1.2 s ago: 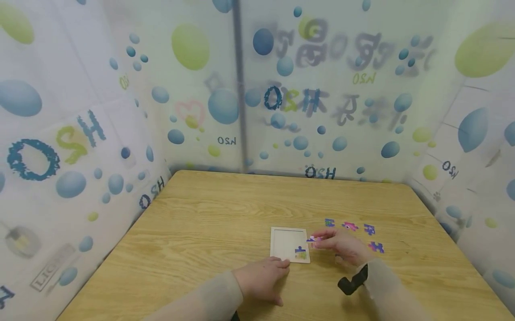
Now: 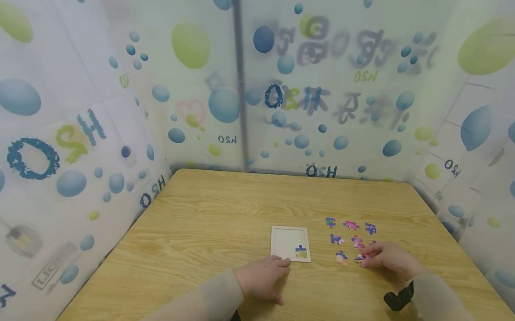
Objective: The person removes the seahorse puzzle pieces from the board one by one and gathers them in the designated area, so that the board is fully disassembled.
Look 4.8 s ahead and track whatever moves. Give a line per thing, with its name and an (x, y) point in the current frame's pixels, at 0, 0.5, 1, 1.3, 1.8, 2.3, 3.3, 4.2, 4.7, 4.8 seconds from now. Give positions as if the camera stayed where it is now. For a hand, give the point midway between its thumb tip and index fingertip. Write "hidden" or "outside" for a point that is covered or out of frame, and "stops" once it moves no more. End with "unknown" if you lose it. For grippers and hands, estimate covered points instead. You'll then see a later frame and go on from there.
right hand: (358, 260) (357, 257) (318, 244) (299, 246) (293, 251) stops

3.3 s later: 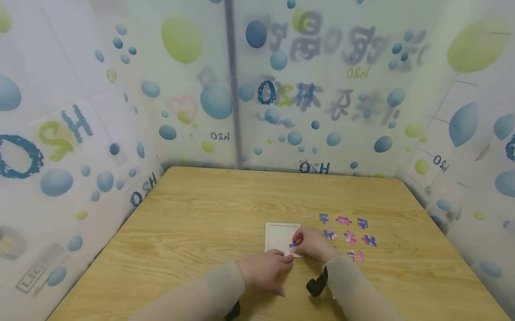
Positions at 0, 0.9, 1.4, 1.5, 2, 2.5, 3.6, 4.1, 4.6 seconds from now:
right hand: (289, 247) (289, 246) (289, 247) (289, 247) (290, 247) (290, 246) (290, 246) (289, 245) (293, 238)

